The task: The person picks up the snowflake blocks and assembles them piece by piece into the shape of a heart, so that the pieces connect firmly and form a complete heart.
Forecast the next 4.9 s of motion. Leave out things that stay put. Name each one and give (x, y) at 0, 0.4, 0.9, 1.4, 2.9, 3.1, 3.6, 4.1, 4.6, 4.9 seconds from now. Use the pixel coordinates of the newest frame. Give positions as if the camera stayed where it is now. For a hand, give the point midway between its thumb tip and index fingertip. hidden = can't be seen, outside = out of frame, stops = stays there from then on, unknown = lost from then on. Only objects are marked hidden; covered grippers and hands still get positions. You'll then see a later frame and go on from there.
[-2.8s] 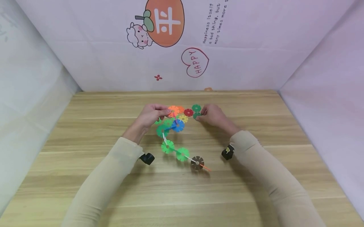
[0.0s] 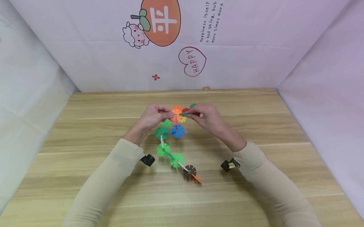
multicolored snowflake block chain: (177, 131) (175, 132) (173, 132) (169, 131) (177, 135) (177, 134) (176, 134) (176, 135) (174, 133) (173, 131)
dark green snowflake block: (184, 114) (180, 114) (178, 114) (170, 114) (178, 117) (178, 115) stops
dark green snowflake block: (193, 105) (193, 106) (194, 107) (194, 108) (192, 118) (189, 114) (190, 114) (188, 115) stops
left hand: (177, 114) (176, 115) (172, 115) (165, 117) (173, 119) (173, 118) (174, 117) (174, 116) (174, 114) (174, 112)
right hand: (189, 116) (187, 117) (190, 112) (200, 106) (197, 120) (195, 115) (195, 113) (193, 115) (192, 114) (192, 112)

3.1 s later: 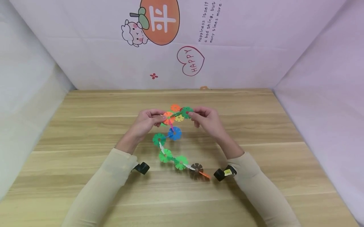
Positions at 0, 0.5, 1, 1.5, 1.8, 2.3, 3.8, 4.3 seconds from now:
multicolored snowflake block chain: (175, 133) (174, 133) (174, 134) (172, 132) (171, 130) (170, 109) (154, 96) (152, 95)
dark green snowflake block: (176, 114) (176, 114) (177, 115) (178, 114) (177, 112) (185, 100) (170, 96) (168, 95)
dark green snowflake block: (187, 113) (188, 113) (186, 114) (185, 114) (185, 112) (191, 104) (173, 103) (171, 103)
left hand: (171, 116) (172, 116) (172, 115) (172, 113) (172, 111) (168, 97) (175, 102) (172, 102)
right hand: (193, 114) (193, 113) (191, 114) (190, 113) (190, 111) (196, 105) (187, 107) (189, 110)

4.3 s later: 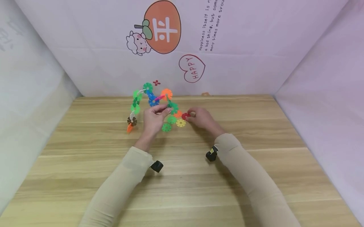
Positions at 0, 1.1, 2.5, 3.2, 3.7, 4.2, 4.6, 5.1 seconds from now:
multicolored snowflake block chain: (154, 101) (159, 104) (160, 105) (161, 106) (164, 106) (179, 96) (192, 95) (196, 95)
dark green snowflake block: (169, 101) (174, 103) (177, 105) (177, 106) (179, 108) (194, 100) (207, 102) (211, 102)
dark green snowflake block: (172, 108) (178, 111) (180, 111) (180, 113) (182, 115) (195, 108) (206, 110) (210, 110)
red snowflake block: (185, 116) (181, 122) (176, 121) (176, 120) (177, 123) (189, 115) (199, 116) (202, 116)
left hand: (174, 108) (178, 109) (180, 110) (181, 111) (182, 113) (173, 126) (168, 125) (170, 128)
right hand: (191, 115) (185, 124) (179, 116) (181, 117) (186, 117) (199, 111) (209, 112) (213, 112)

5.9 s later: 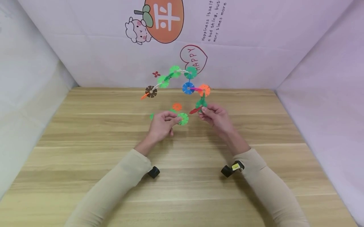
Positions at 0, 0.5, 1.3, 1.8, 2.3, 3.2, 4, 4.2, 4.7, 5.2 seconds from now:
multicolored snowflake block chain: (188, 88) (187, 88) (187, 88) (184, 90) (184, 90) (204, 82) (204, 85) (201, 86) (192, 86) (189, 88)
dark green snowflake block: (203, 97) (202, 97) (202, 98) (199, 99) (199, 99) (217, 92) (217, 95) (215, 96) (207, 96) (205, 97)
dark green snowflake block: (201, 105) (200, 105) (200, 106) (197, 107) (198, 107) (215, 100) (214, 102) (211, 104) (204, 104) (202, 105)
red snowflake block: (195, 111) (193, 111) (193, 112) (191, 113) (191, 113) (208, 105) (208, 107) (205, 108) (197, 110) (196, 110)
light green snowflake block: (183, 119) (183, 117) (183, 117) (182, 117) (184, 117) (200, 108) (201, 111) (198, 111) (190, 113) (189, 114)
right hand: (205, 109) (204, 109) (204, 109) (200, 111) (201, 110) (219, 103) (218, 106) (216, 107) (208, 107) (205, 107)

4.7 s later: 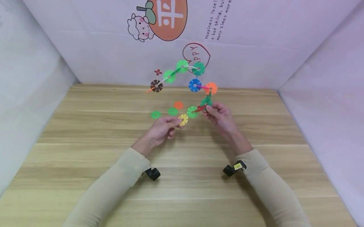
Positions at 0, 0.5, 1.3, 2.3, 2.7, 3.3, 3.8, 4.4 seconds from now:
multicolored snowflake block chain: (195, 85) (192, 87) (195, 83) (201, 81) (201, 82) (200, 82) stops
yellow snowflake block: (183, 119) (184, 120) (186, 116) (191, 111) (190, 112) (187, 113) stops
light green snowflake block: (156, 115) (156, 115) (156, 115) (157, 116) (162, 115) (176, 117) (178, 118) (180, 119)
left hand: (186, 122) (186, 121) (185, 118) (159, 117) (164, 114) (177, 117) (178, 118) (180, 119)
right hand: (210, 107) (208, 107) (211, 104) (217, 103) (216, 103) (215, 105) stops

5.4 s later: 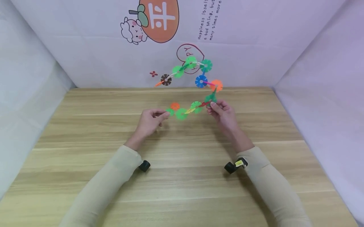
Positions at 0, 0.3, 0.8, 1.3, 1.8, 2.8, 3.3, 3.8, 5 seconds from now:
multicolored snowflake block chain: (201, 81) (206, 79) (208, 79) (207, 79) (203, 80) (200, 82) (201, 83) (199, 84) (192, 86)
dark green snowflake block: (214, 93) (219, 91) (220, 90) (219, 91) (215, 91) (213, 92) (213, 93) (214, 90) (206, 87)
dark green snowflake block: (211, 100) (216, 98) (217, 97) (216, 98) (212, 98) (210, 99) (210, 100) (212, 97) (207, 93)
red snowflake block: (204, 105) (208, 102) (209, 102) (208, 102) (204, 103) (202, 103) (203, 104) (206, 102) (203, 96)
light green snowflake block: (170, 112) (170, 112) (170, 112) (169, 114) (171, 113) (174, 115) (175, 115) (179, 117) (178, 117)
left hand: (173, 114) (168, 112) (172, 113) (170, 114) (171, 115) (173, 119) (175, 119) (179, 121) (180, 121)
right hand: (215, 104) (220, 101) (221, 100) (220, 101) (216, 101) (214, 103) (214, 103) (215, 101) (193, 113)

